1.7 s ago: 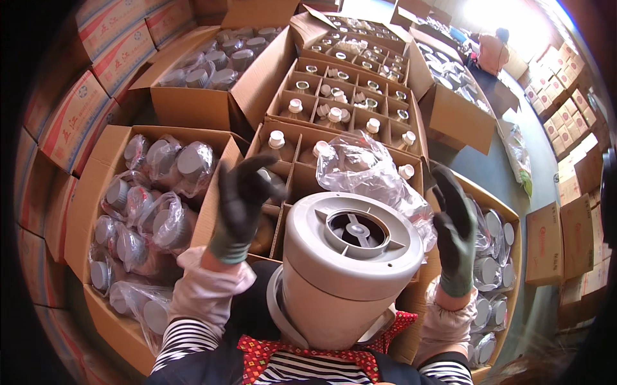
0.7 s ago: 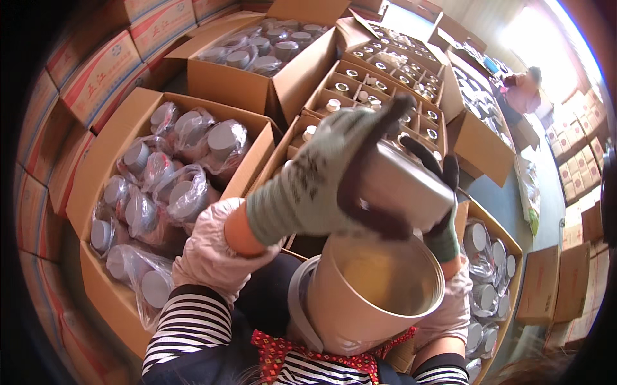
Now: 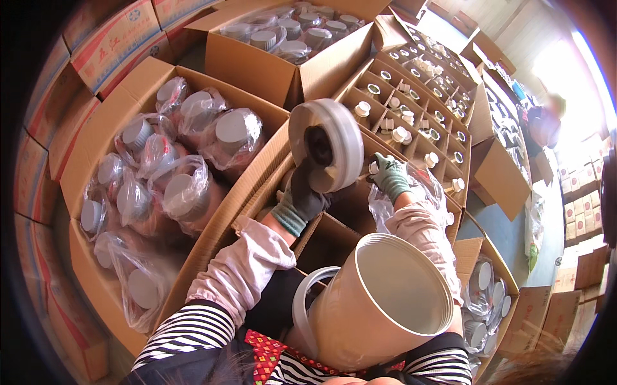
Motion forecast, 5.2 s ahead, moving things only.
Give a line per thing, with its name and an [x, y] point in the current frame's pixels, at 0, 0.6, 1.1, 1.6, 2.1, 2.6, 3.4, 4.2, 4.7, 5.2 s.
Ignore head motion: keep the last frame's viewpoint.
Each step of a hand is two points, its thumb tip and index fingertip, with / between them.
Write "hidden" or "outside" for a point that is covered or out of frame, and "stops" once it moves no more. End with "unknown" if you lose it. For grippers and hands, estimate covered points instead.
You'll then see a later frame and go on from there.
beige thermos shell: [371, 308] [371, 308] [364, 336] [350, 340] [356, 352] [364, 345] [360, 342] [353, 341] [366, 325] [365, 319]
grey thermos base cap: [326, 144] [293, 132] [271, 235] [258, 303] [430, 238] [416, 261] [416, 273] [406, 288] [433, 260] [432, 248]
silver glass liner: [369, 175] [431, 167] [468, 240] [398, 290] [404, 288] hidden hidden hidden hidden hidden
left hand: [305, 153]/[329, 150] [321, 140]/[368, 133] [321, 237]/[370, 202] [316, 261]/[353, 240] [365, 203]/[372, 111] [389, 257]/[394, 195] [363, 232]/[410, 222] [400, 216]/[415, 250] [378, 252]/[400, 208] [394, 252]/[413, 185]
right hand: [368, 175]/[373, 157] [439, 255]/[461, 222] [483, 268]/[473, 247] [408, 307]/[402, 256] [489, 279]/[482, 207] [470, 289]/[457, 234] [449, 303]/[454, 272] [447, 316]/[440, 284] [481, 300]/[473, 248] [485, 255]/[470, 224]

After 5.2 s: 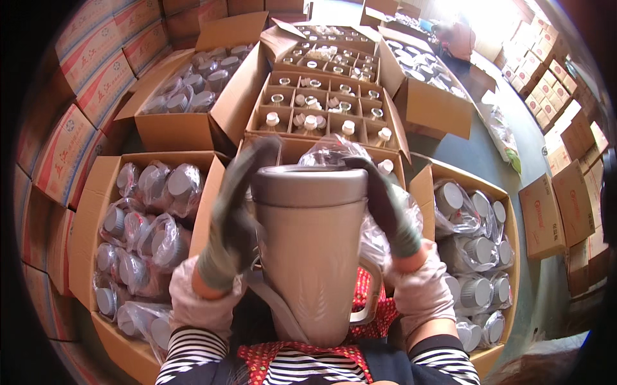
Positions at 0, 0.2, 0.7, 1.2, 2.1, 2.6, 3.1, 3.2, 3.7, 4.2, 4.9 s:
beige thermos shell: [310, 269] [307, 271] [307, 292] [307, 286] [312, 279] [317, 279] [317, 279] [317, 279] [315, 267] [317, 266] [315, 276]
grey thermos base cap: [309, 185] [308, 186] [306, 225] [289, 217] [313, 214] [316, 208] [316, 208] [316, 208] [320, 200] [310, 187] [291, 183]
clear plastic bag: [342, 156] [342, 156] [342, 156] [342, 156] [342, 156] [330, 164] [335, 231] [328, 240] [321, 237] [316, 252] [307, 273]
left hand: [259, 196]/[275, 152] [280, 192]/[287, 169] [272, 210]/[284, 214] [262, 192]/[287, 201] [256, 186]/[291, 204] [319, 166]/[278, 129] [246, 218]/[249, 191] [251, 252]/[249, 223] [271, 307]/[273, 285] [276, 276]/[270, 246] [270, 315]/[261, 288]
right hand: [374, 167]/[350, 153] [344, 176]/[331, 177] [332, 234]/[323, 210] [317, 234]/[313, 202] [356, 193]/[337, 194] [345, 164]/[352, 161] [381, 281]/[383, 272] [375, 296]/[377, 285] [369, 344]/[365, 336] [367, 335]/[359, 325] [369, 310]/[365, 300]

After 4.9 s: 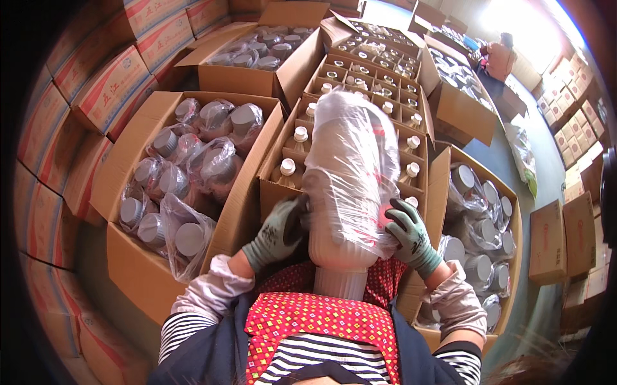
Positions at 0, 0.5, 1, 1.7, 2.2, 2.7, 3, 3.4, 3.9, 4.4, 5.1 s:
beige thermos shell: [347, 202] [367, 221] [375, 229] [299, 162] [144, 182] [146, 179] [184, 191] [197, 183] [206, 195] [214, 185] [214, 185]
clear plastic bag: [352, 173] [383, 189] [395, 198] [279, 197] [105, 201] [127, 187] [171, 192] [187, 180] [198, 177] [208, 190] [208, 190]
pink thermos shell: hidden hidden hidden hidden hidden hidden [184, 151] [184, 151] [184, 151] [192, 163] [215, 105]
clear plastic bag: [188, 149] [188, 149] [188, 149] [188, 149] [188, 149] [188, 149] [188, 149] [188, 149] [188, 149] [190, 161] [215, 97]
left hand: [302, 230]/[304, 196] [319, 215]/[320, 204] [320, 237]/[318, 230] [199, 180]/[195, 156] [83, 185]/[96, 177] [99, 164]/[106, 172] [160, 183]/[157, 187] [200, 186]/[183, 151] [222, 214]/[203, 181] [214, 175]/[213, 173] [181, 55]/[194, 52]
right hand: [388, 240]/[387, 225] [382, 271]/[394, 263] [381, 279]/[394, 273] [371, 153]/[365, 126] [208, 173]/[208, 150] [191, 195]/[202, 184] [226, 206]/[229, 194] [236, 197]/[238, 190] [236, 209]/[238, 207] [250, 206]/[245, 193] [281, 133]/[261, 150]

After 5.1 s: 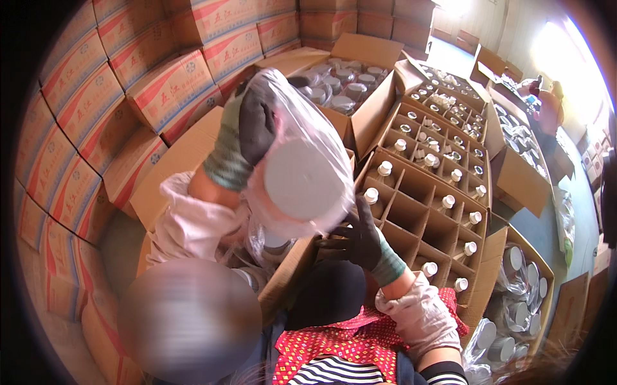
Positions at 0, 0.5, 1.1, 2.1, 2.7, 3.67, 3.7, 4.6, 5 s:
pink thermos shell: [299, 164] [396, 248] [424, 306] [374, 283] [408, 297] [423, 294] [422, 295] [415, 284] [415, 284]
grey thermos base cap: [301, 183] [422, 175] [462, 232] [390, 212] [433, 240] [461, 235] [461, 235] [459, 164] [429, 171]
silver glass liner: [465, 250] [465, 250] [465, 250] [465, 250] [465, 250] hidden hidden [458, 251] [501, 221]
clear plastic bag: [294, 144] [391, 255] [425, 290] [428, 262] [389, 235] stops
left hand: [264, 91]/[278, 89] [393, 348]/[400, 345] [349, 349]/[377, 324] [334, 305]/[333, 282] [401, 210]/[419, 222] [434, 212]/[451, 182] [439, 232]/[455, 184] [452, 147]/[450, 131] [421, 195]/[437, 199]
right hand: [359, 200]/[332, 209] [452, 237]/[413, 226] [496, 253]/[494, 232] [442, 273]/[446, 266] [433, 263]/[444, 234] [487, 229]/[470, 207] [485, 223]/[467, 203] [456, 249]/[467, 242] [511, 220]/[526, 210]

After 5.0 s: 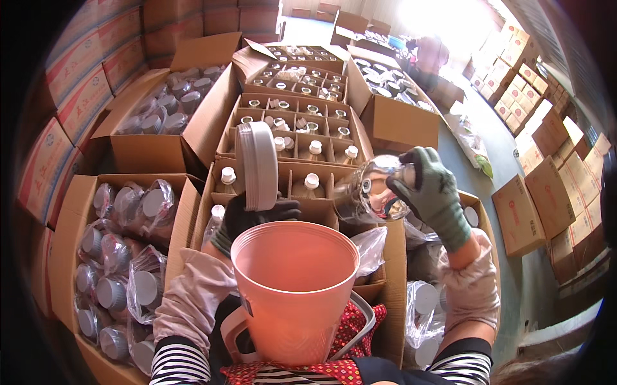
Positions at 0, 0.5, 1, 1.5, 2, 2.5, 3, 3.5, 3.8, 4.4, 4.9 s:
pink thermos shell: [294, 298] [294, 298] [297, 299] [292, 313] [295, 330] [295, 330] [287, 295] [283, 293] [282, 294] [288, 296] [291, 295]
grey thermos base cap: [257, 166] [104, 167] [206, 278] [197, 299] [229, 266] [278, 182] [284, 213] [278, 213] [278, 214] [289, 219] [291, 221]
silver glass liner: [371, 191] [256, 136] [302, 199] [276, 246] hidden hidden hidden hidden hidden hidden hidden
left hand: [257, 199]/[282, 193] [164, 155]/[183, 132] [213, 233]/[232, 203] [211, 257]/[236, 222] [192, 238]/[209, 214] [246, 214]/[230, 153] [244, 211]/[260, 196] [216, 198]/[252, 187] [215, 190]/[256, 192] [241, 184]/[274, 202] [255, 181]/[287, 197]
right hand: [390, 181]/[408, 161] [376, 200]/[368, 155] [351, 204]/[358, 181] [308, 260]/[266, 226] [288, 259]/[282, 239] [331, 173]/[317, 156] [327, 211]/[320, 190] [343, 206]/[317, 183] [340, 196]/[309, 185] [326, 212]/[314, 206] [338, 198]/[310, 208]

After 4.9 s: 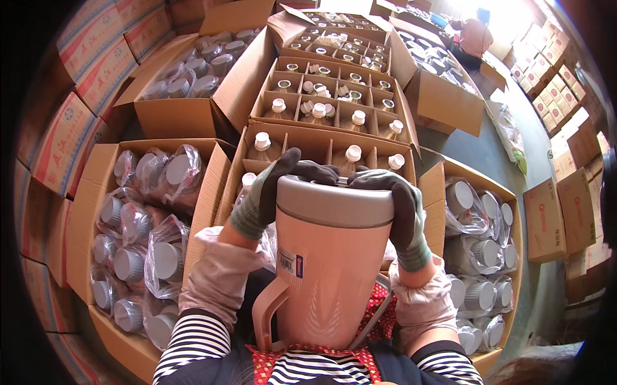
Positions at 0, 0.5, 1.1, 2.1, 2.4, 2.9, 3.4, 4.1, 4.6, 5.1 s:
pink thermos shell: [325, 284] [323, 277] [320, 280] [324, 284] [326, 286] [316, 291] [316, 291] [316, 291] [332, 289] [490, 297]
grey thermos base cap: [335, 202] [327, 194] [330, 194] [335, 198] [341, 199] [326, 193] [326, 193] [326, 193] [382, 198] hidden
clear plastic bag: [267, 245] [267, 245] [267, 245] [267, 245] [265, 226] [269, 141] [315, 159] [324, 244] [355, 302] [494, 274]
left hand: [293, 151]/[330, 173] [283, 179]/[309, 156] [277, 187]/[307, 160] [224, 212]/[210, 200] [254, 222]/[231, 206] [264, 142]/[274, 132] [264, 154]/[263, 143] [250, 294]/[241, 281] [267, 289]/[269, 263] [430, 253]/[438, 253]
right hand: [393, 182]/[357, 189] [383, 190]/[358, 164] [381, 184]/[353, 164] [362, 182]/[342, 172] [332, 178]/[344, 166] [298, 134]/[319, 143] [379, 162]/[377, 150] [383, 235]/[384, 231] [336, 366]/[332, 354] [440, 367]/[507, 340]

